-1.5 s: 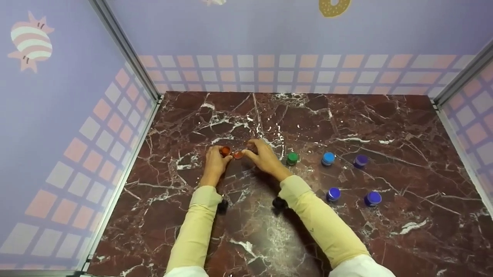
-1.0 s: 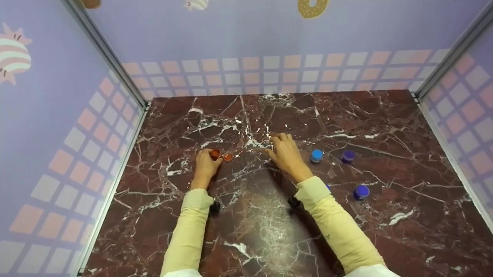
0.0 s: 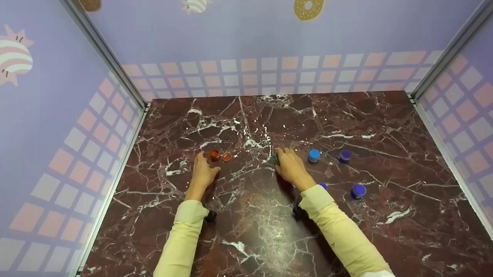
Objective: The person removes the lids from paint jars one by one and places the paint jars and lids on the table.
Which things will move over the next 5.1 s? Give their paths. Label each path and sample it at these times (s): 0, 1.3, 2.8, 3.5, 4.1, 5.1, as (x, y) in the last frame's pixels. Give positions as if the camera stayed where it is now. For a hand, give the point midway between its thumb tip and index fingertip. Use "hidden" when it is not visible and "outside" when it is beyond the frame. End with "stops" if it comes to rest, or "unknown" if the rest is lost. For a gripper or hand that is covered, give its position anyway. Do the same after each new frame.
green paint jar: (277, 160) (277, 196) (273, 210) (272, 210) hidden (272, 210)
green jar lid: (277, 157) (277, 193) (275, 207) (274, 208) hidden (275, 208)
left hand: (209, 156) (265, 198) (274, 208) (276, 209) (277, 208) (272, 208)
right hand: (274, 156) (273, 188) (274, 206) (273, 206) (272, 211) (272, 205)

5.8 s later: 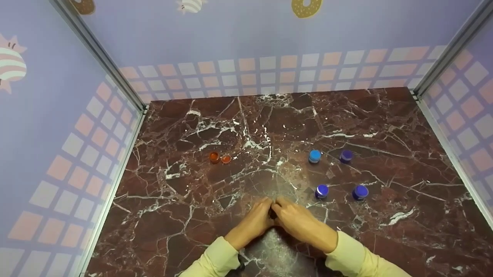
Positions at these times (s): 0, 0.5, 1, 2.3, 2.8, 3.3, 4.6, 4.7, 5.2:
right hand: (272, 210) (273, 215) (280, 197) (271, 212) (273, 216) (284, 192) (273, 210) (273, 211) (275, 205)

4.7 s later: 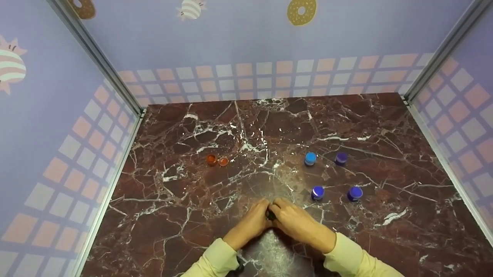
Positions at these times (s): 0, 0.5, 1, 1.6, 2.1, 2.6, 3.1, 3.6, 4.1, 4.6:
green paint jar: (270, 215) (271, 215) (271, 212) (269, 214) (271, 215) (273, 215) (276, 215) (271, 203) (264, 183) (257, 167)
green jar lid: (271, 214) (274, 213) (273, 210) (271, 212) (273, 215) (280, 212) (291, 211) stops
left hand: (273, 214) (274, 215) (273, 213) (271, 214) (275, 213) (275, 214) (275, 213) (270, 200) (264, 179) (257, 165)
right hand: (270, 212) (272, 206) (272, 207) (271, 210) (270, 214) (276, 211) (287, 209) (286, 209) (285, 209) (283, 212)

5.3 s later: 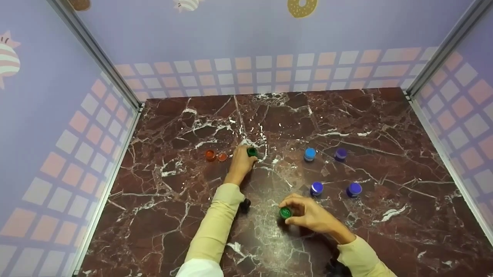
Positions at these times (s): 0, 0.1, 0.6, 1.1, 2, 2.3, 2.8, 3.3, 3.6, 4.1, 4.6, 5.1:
green jar lid: (286, 212) (285, 212) (282, 207) (276, 195) (271, 168) (271, 163) (267, 154) (264, 155) stops
right hand: (280, 211) (280, 211) (276, 207) (271, 194) (265, 165) (266, 160) (263, 152) (261, 152) (259, 152) (259, 152) (263, 151) (286, 158)

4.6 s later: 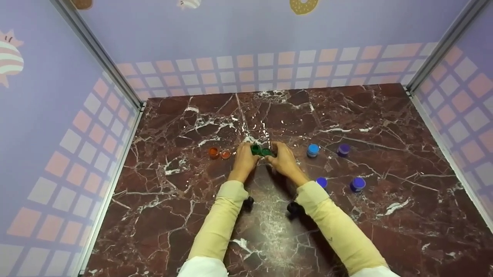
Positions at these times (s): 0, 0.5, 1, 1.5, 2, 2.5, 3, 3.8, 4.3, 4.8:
dark blue paint jar: (321, 185) (321, 185) (321, 185) (321, 185) (321, 185) (311, 192) (298, 202) (282, 210) (279, 211) (277, 210)
dark blue jar lid: (321, 182) (321, 182) (321, 182) (321, 182) (322, 182) (312, 189) (299, 199) (283, 207) (281, 208) (278, 208)
left hand: (253, 148) (251, 149) (254, 151) (276, 164) (293, 181) (293, 192) (286, 199) (279, 209) stops
right hand: (267, 147) (290, 154) (311, 162) (316, 172) (314, 180) (306, 188) (293, 196) (278, 206) stops

